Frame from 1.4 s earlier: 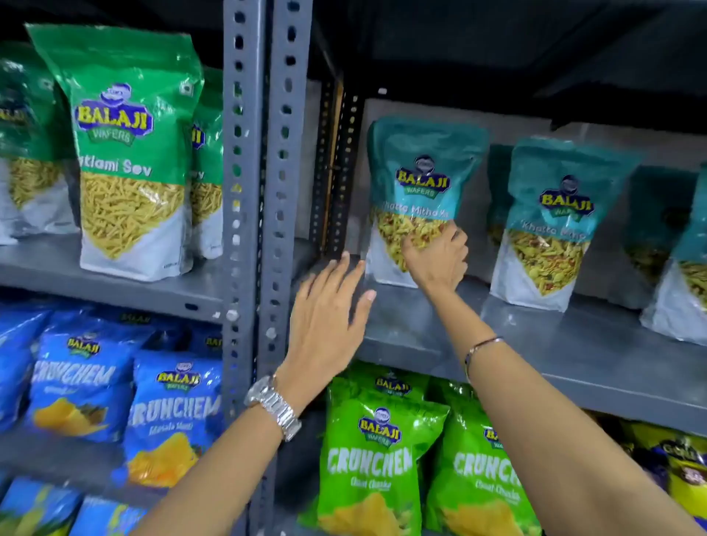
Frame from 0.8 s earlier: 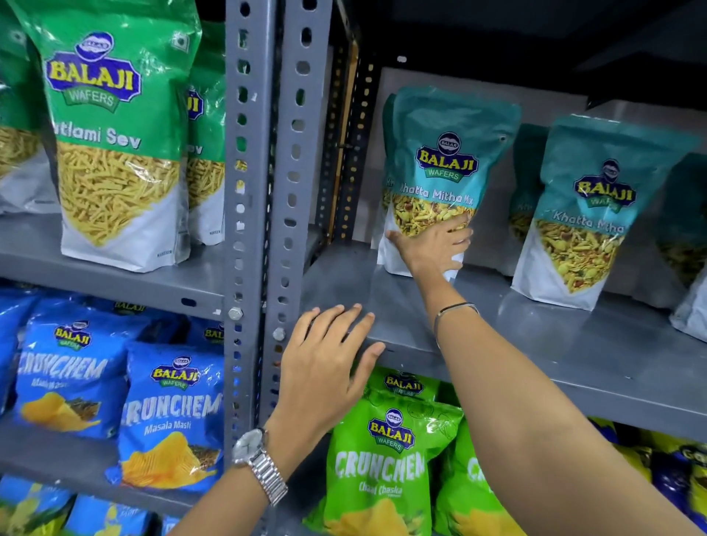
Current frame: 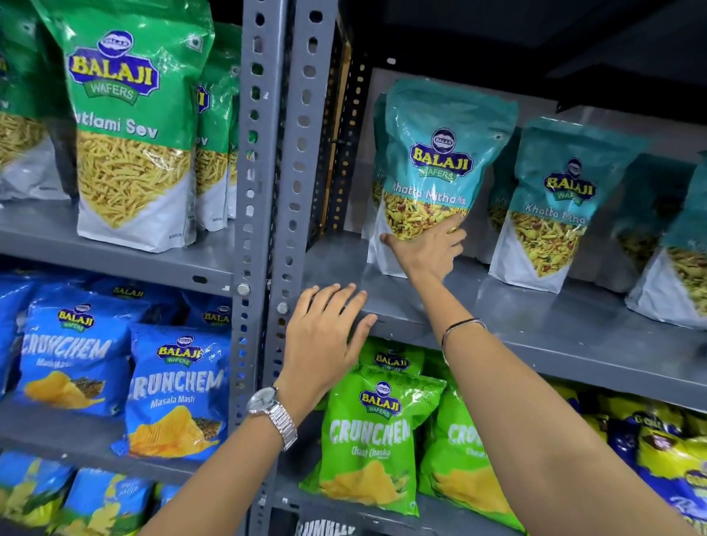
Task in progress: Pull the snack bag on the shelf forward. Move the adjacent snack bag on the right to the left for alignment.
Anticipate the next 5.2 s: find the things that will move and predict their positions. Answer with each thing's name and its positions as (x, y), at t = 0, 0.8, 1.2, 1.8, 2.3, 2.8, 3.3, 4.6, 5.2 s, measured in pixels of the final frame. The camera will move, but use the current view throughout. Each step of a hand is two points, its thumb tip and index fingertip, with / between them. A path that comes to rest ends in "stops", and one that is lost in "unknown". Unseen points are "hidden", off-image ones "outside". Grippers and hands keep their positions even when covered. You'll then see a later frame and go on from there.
teal Balaji Khatta Mitha snack bag: (436, 181) (453, 189) (455, 189) (453, 190) stops
teal Balaji Khatta Mitha snack bag: (558, 206) (558, 206) (558, 206) (558, 206) (558, 206) (558, 206) (558, 206) (586, 216) (653, 233)
left hand: (368, 313)/(358, 295) (366, 315)/(356, 297) (366, 315)/(356, 298) (367, 316)/(357, 298) (367, 315)/(357, 297) (385, 312)/(374, 277) (560, 352)/(545, 324) (547, 352)/(518, 332) (539, 359)/(517, 335)
right hand: (382, 232)/(463, 215) (384, 251)/(487, 231) (385, 254)/(492, 233) (386, 256)/(492, 235) (399, 263)/(487, 234) (546, 234)/(616, 232) (573, 243)/(616, 240) (532, 254)/(607, 245) (575, 285)/(687, 275)

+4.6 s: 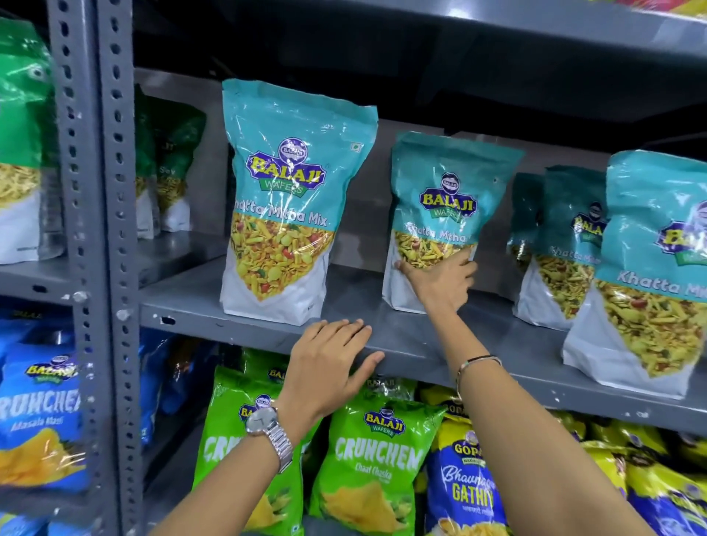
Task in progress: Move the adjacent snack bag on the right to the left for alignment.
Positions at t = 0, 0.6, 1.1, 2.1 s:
teal Balaji Khatta Mitha snack bag: (442, 225) (456, 233) (458, 232) (449, 231)
right hand: (395, 261)/(465, 252) (393, 283)/(493, 270) (397, 305)/(499, 268) (392, 301)/(484, 266)

